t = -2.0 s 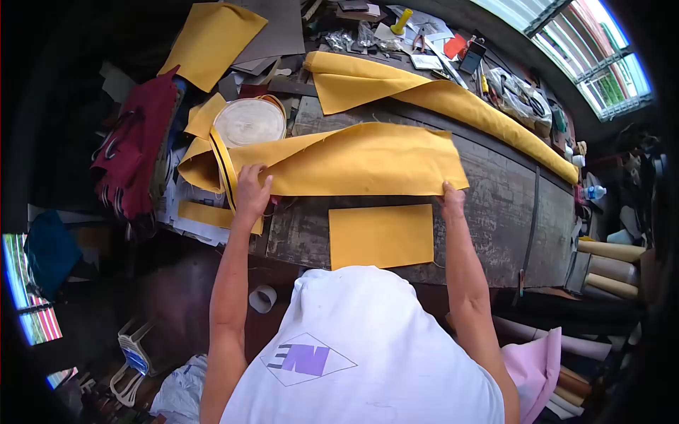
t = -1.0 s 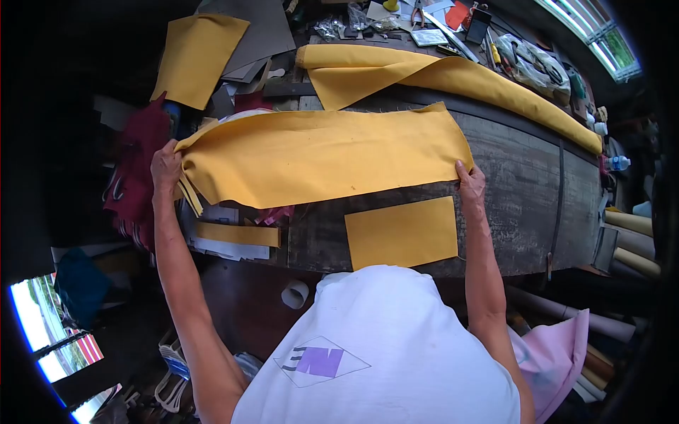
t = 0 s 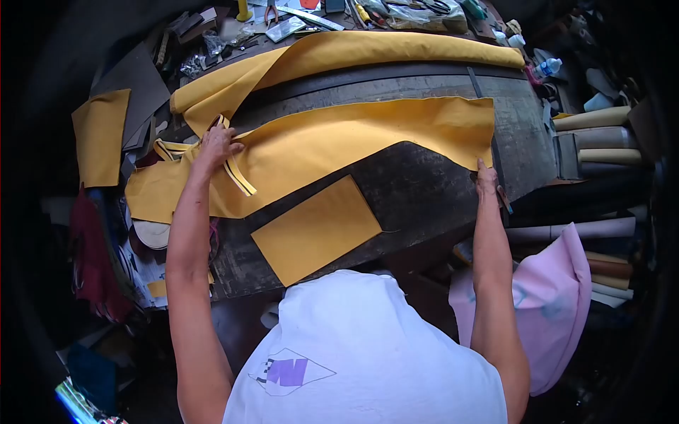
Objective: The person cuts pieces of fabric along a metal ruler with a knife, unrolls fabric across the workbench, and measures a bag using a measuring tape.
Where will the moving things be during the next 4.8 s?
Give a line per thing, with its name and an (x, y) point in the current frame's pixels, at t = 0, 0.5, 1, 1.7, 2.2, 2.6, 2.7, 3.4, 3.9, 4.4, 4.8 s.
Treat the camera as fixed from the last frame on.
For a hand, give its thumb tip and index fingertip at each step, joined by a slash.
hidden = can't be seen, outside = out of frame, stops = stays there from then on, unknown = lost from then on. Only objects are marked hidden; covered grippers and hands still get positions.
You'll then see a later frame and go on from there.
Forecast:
long yellow fabric strip: (318, 145) (307, 164) (323, 179) (341, 181) (310, 160) stops
stack of yellow fabric rectangles: (316, 230) (316, 230) (316, 230) (316, 230) (316, 230) (316, 230) (316, 230) (317, 233) (318, 234) (270, 255) (269, 256)
left hand: (237, 148)/(231, 136) (245, 200)/(219, 190) (244, 200)/(235, 186) (319, 152)/(301, 132) (296, 155)/(278, 136) (302, 165)/(287, 145) (297, 166)/(282, 147) (276, 257)/(263, 261) (281, 253)/(275, 254) (233, 276)/(216, 270) (233, 274)/(220, 270)
right hand: (479, 155)/(479, 154) (468, 146)/(471, 145) (485, 129)/(486, 129) (418, 132)/(426, 110) (464, 109)/(468, 95) (430, 168)/(440, 150) (465, 170)/(478, 163) (366, 216)/(371, 209) (362, 212)/(368, 202) (324, 246)/(324, 237) (325, 248)/(325, 238)

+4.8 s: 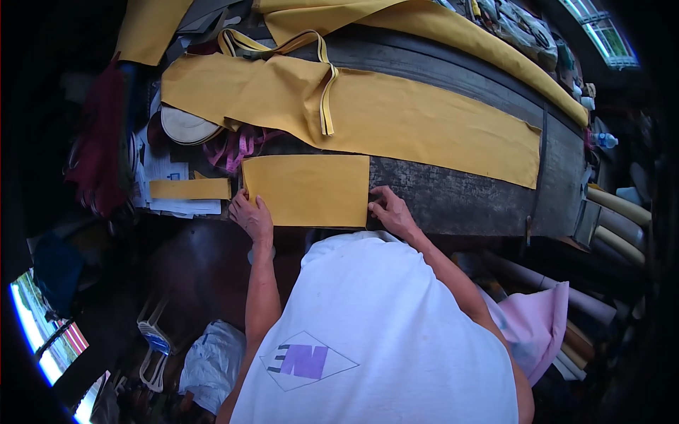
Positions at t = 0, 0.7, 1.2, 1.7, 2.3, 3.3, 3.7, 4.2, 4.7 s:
long yellow fabric strip: (361, 112) (361, 112) (361, 112) (354, 140) (350, 126) (394, 125) (376, 126) (374, 124) (375, 120)
left hand: (257, 198)/(244, 188) (296, 177)/(281, 165) (374, 129)/(363, 109) (287, 56)/(285, 34) (427, 176)/(413, 163) (448, 117)/(437, 106) (454, 119)/(443, 119) (443, 121)/(433, 118) (441, 121)/(430, 120)
right hand: (372, 204)/(374, 194) (472, 196)/(470, 193) (511, 187)/(508, 185) (528, 169)/(536, 163) (529, 164)/(535, 163) (538, 138)/(545, 122) (502, 173)/(507, 163) (517, 169)/(519, 155) (516, 169)/(519, 154)

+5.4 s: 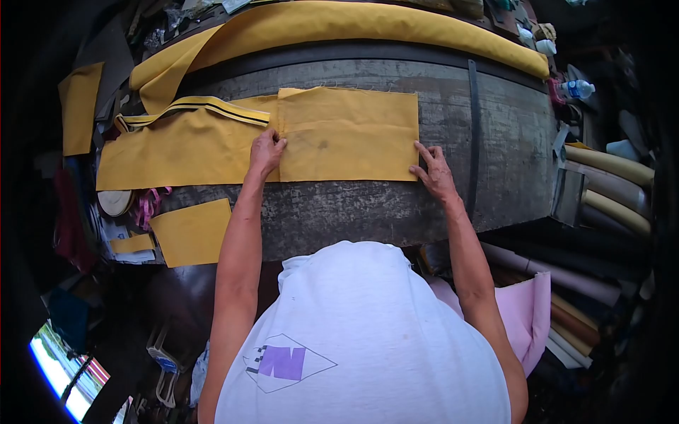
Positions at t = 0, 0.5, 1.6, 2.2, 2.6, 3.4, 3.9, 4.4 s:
long yellow fabric strip: (267, 141) (261, 141) (252, 142) (242, 138) stops
yellow fabric rectangle: hidden hidden hidden hidden hidden (204, 232) (201, 233) (183, 246)
left hand: (285, 141)/(277, 141) (273, 138)/(265, 134) (276, 134)/(265, 128) (355, 132)/(344, 101) (238, 178)/(213, 165) (167, 237)/(156, 241) (161, 245)/(158, 243) (138, 255)/(137, 250)
right hand: (413, 169)/(418, 143) (407, 170)/(412, 140) (386, 135)/(400, 111) (374, 135)/(381, 109) (375, 135)/(378, 112) (303, 220)/(298, 205) stops

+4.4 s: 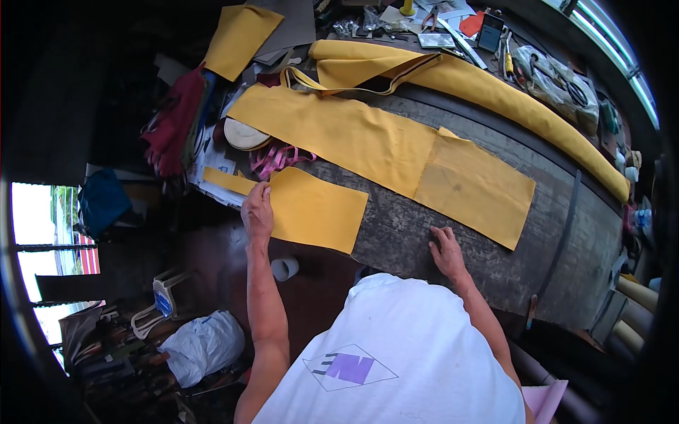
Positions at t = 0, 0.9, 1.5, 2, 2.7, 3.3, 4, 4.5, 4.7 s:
yellow fabric rectangle: (316, 208) (305, 126) (307, 125) (373, 127) (480, 197) (472, 195) (472, 195) (480, 198) (480, 198)
left hand: (267, 187)/(267, 183) (271, 104)/(267, 100) (271, 109)/(265, 100) (379, 114)/(380, 80) (442, 177)/(439, 172) (433, 180)/(428, 168) (433, 180)/(426, 170) (441, 183)/(436, 177) (442, 185)/(438, 180)
right hand: (433, 244)/(434, 230) (428, 233)/(433, 223) (427, 236)/(434, 224) (434, 209)/(431, 202) (517, 226)/(519, 223) (511, 226)/(513, 229) (515, 228)/(515, 231) (521, 233)/(522, 235) (521, 234)/(520, 237)

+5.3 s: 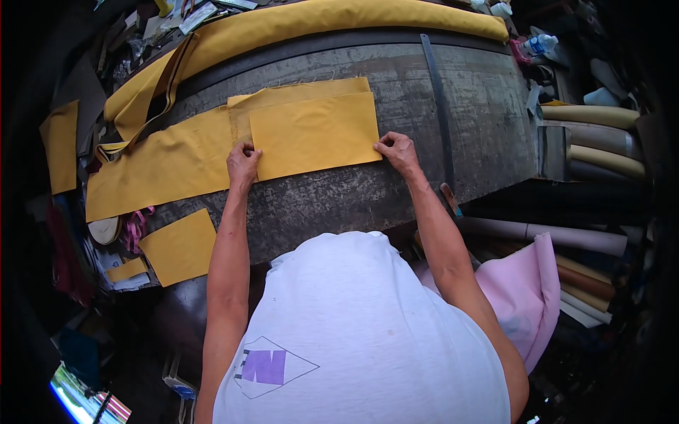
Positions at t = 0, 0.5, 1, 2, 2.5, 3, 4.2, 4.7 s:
long metal ruler: (442, 109) (442, 109) (442, 109) (442, 109) (442, 109) (442, 109) (436, 125) (363, 148)
left hand: (259, 151)/(253, 150) (259, 151)/(253, 150) (257, 151)/(253, 150) (295, 129)/(273, 105) (295, 129)/(272, 104) (347, 135)/(337, 108) (367, 120)/(364, 96) (356, 120)/(359, 97)
right hand: (376, 145)/(381, 144) (352, 136)/(360, 116) (338, 126)/(347, 102) (338, 130)/(348, 102) (339, 120)/(359, 91) (429, 146)/(441, 132) (444, 216)/(453, 212) (389, 249)/(394, 240)

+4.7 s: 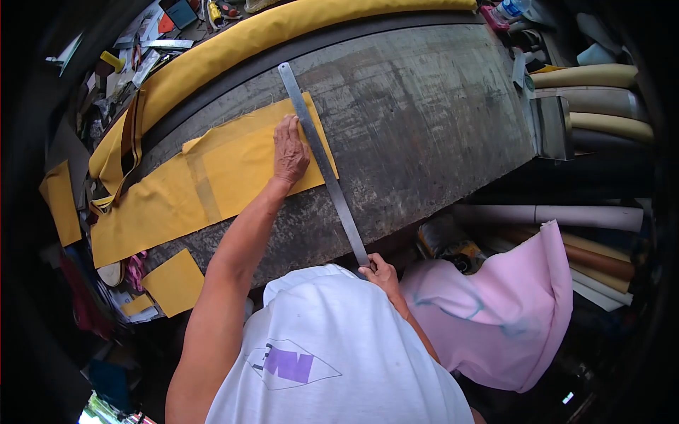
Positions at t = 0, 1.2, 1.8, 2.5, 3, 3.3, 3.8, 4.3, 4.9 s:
knife with brown handle and teal tip: hidden hidden hidden hidden (382, 176) (389, 187) (345, 107) (328, 108) (322, 115)
left hand: (301, 142)/(298, 117) (315, 139)/(309, 114) (325, 174)/(307, 114) (326, 177)/(307, 114) (324, 173)/(309, 114) stops
right hand: (361, 269)/(367, 259) (355, 256)/(360, 254) (350, 258)/(358, 253) (354, 257)/(360, 253) (389, 158)/(384, 146) (372, 178)/(374, 174) (341, 99)/(336, 97) (318, 103)/(318, 99) (311, 108)/(312, 104)

